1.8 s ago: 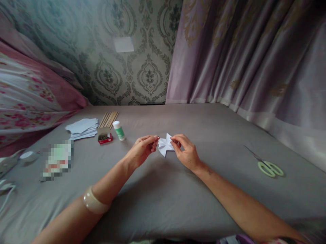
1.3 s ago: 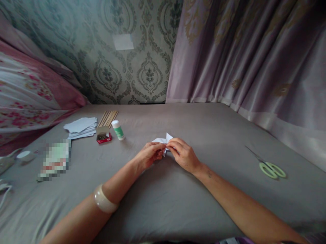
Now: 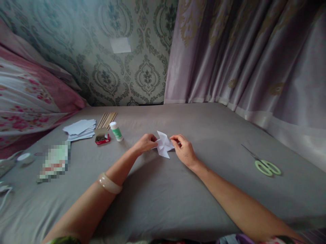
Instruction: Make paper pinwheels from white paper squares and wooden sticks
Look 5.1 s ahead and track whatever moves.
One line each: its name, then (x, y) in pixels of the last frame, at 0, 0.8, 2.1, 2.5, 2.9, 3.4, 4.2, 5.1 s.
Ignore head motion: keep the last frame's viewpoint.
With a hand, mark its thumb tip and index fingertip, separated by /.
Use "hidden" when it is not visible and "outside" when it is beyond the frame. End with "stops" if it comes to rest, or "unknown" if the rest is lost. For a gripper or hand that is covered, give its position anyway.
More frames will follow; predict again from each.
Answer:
small metal thumbtack: hidden (170, 139) (164, 146) (164, 146) (164, 147) (164, 148) hidden hidden
left hand: (157, 145)/(157, 144) (159, 145)/(160, 141) (161, 145)/(164, 145) (161, 145)/(165, 145) (161, 145)/(165, 145) (162, 146)/(165, 148) (166, 149)/(165, 149) (167, 152)/(166, 154)
right hand: (173, 140)/(170, 140) (173, 140)/(171, 141) (167, 146)/(166, 147) (167, 146)/(166, 147) (167, 146)/(166, 148) (167, 146)/(166, 148) (168, 147)/(170, 134) (167, 151)/(167, 148)

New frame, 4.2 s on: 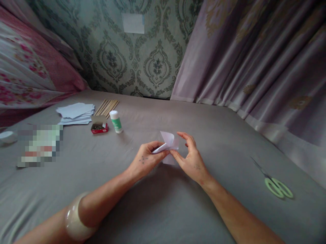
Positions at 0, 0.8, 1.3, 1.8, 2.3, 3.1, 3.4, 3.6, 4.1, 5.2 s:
white paper pinwheel: (169, 146) (169, 151) (168, 153) (167, 155) (167, 156) (167, 157) (167, 158) (167, 157) (167, 158) (170, 147)
left hand: (173, 152)/(170, 151) (173, 155)/(170, 156) (170, 156)/(168, 155) (169, 156)/(166, 157) (168, 157)/(164, 159) (168, 159)/(165, 160) (168, 159)/(165, 160) (169, 159)/(165, 160) (169, 160)/(165, 161) (170, 148)/(169, 149)
right hand: (173, 149)/(178, 135) (171, 153)/(172, 150) (170, 155)/(169, 154) (168, 156)/(166, 155) (168, 156)/(166, 156) (167, 158)/(166, 158) (167, 158)/(166, 158) (167, 158)/(166, 159) (166, 158)/(166, 159) (171, 150)/(170, 148)

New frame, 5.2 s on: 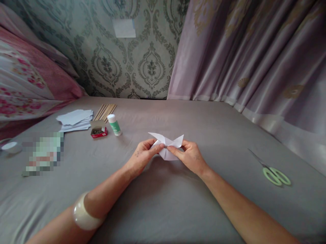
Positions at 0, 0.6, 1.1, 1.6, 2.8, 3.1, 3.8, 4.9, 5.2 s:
white paper pinwheel: (167, 145) (167, 145) (168, 152) (169, 147) (172, 143) (172, 143) (171, 142) (188, 130) (189, 137)
thin wooden stick: hidden hidden hidden hidden hidden hidden hidden (163, 154) (162, 162)
left hand: (166, 146)/(166, 146) (167, 150)/(165, 148) (164, 153)/(166, 151) (167, 149)/(167, 150) (107, 115)/(107, 114) (114, 111)/(112, 109) (114, 115)/(112, 111) (169, 142)/(169, 138) (170, 145)/(173, 138)
right hand: (168, 148)/(167, 146) (169, 148)/(171, 148) (176, 150)/(171, 150) (169, 150)/(169, 149) (173, 142)/(172, 142) (172, 141)/(171, 142) (173, 141)/(171, 140) (192, 131)/(190, 130) (191, 137)/(189, 137)

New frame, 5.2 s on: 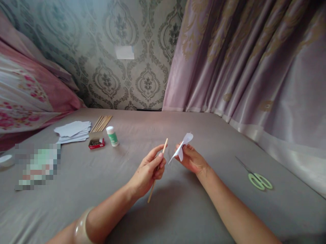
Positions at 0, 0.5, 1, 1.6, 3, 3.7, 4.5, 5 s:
white paper pinwheel: (181, 147) (191, 154) (189, 152) (188, 153) (184, 153) (182, 153) (171, 121) (165, 118)
thin wooden stick: (158, 170) (162, 171) (163, 172) (166, 172) (165, 170) (164, 171) (164, 141) (162, 136)
left hand: (165, 154)/(167, 147) (170, 160)/(172, 153) (173, 165)/(173, 157) (177, 167)/(177, 161) (177, 169)/(176, 161) (176, 168)/(175, 161) (172, 134)/(170, 135) (166, 120)/(165, 116)
right hand: (183, 147)/(182, 146) (187, 151)/(187, 154) (186, 151)/(186, 152) (184, 152)/(184, 154) (183, 154)/(183, 152) (183, 153)/(183, 152) (172, 121)/(172, 122) (164, 119)/(164, 120)

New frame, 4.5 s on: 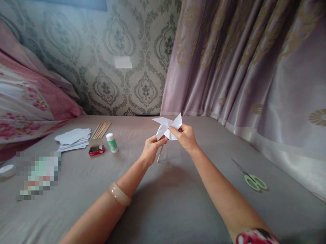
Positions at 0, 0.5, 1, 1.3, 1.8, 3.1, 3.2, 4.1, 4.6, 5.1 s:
white paper pinwheel: (168, 127) (162, 125) (161, 125) (161, 124) (162, 125) (163, 124) (165, 124) (169, 124) (168, 124) (165, 121)
thin wooden stick: (162, 146) (160, 142) (160, 140) (159, 140) (159, 140) (161, 140) (162, 141) (163, 141) (160, 140) (158, 139)
small metal thumbtack: hidden (162, 126) (161, 127) (161, 126) hidden hidden hidden (169, 124) (168, 124) (165, 122)
left hand: (169, 140)/(167, 140) (163, 126)/(162, 123) (162, 128)/(161, 127) (161, 127)/(162, 127) (163, 127)/(163, 128) (164, 128)/(165, 128) (165, 130)/(166, 130) (162, 152)/(163, 152) (158, 150)/(159, 150) (158, 149)/(157, 148)
right hand: (169, 127)/(169, 128) (161, 126)/(161, 126) (161, 125)/(160, 125) (160, 125)/(160, 126) (160, 125)/(160, 128) (164, 124)/(163, 128) (166, 123)/(165, 127) (185, 116)/(181, 115) (187, 126)/(179, 118) (179, 126)/(174, 120)

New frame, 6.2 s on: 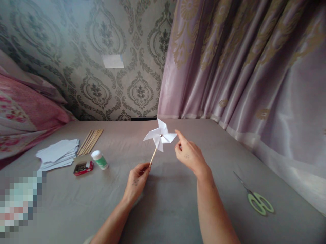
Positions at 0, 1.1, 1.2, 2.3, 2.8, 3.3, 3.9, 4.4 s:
white paper pinwheel: (161, 136) (162, 136) (162, 136) (176, 159) (177, 164) (173, 160) (160, 132) (169, 136)
thin wooden stick: (153, 155) (153, 156) (153, 156) (158, 159) (160, 160) (159, 157) (157, 154) (164, 158)
small metal thumbtack: (161, 136) (162, 136) (162, 136) hidden hidden hidden (160, 132) (169, 136)
left hand: (152, 168)/(152, 165) (152, 169)/(152, 166) (153, 169)/(153, 166) (145, 166)/(149, 161) (143, 165)/(147, 160) (143, 164)/(146, 159) (158, 170)/(158, 166) (165, 176)/(165, 172)
right hand: (179, 147)/(175, 135) (176, 159)/(168, 158) (174, 161)/(168, 163) (177, 157)/(173, 150) (182, 157)/(172, 153) (181, 155)/(173, 149) (183, 132)/(180, 129) (170, 136)/(169, 136)

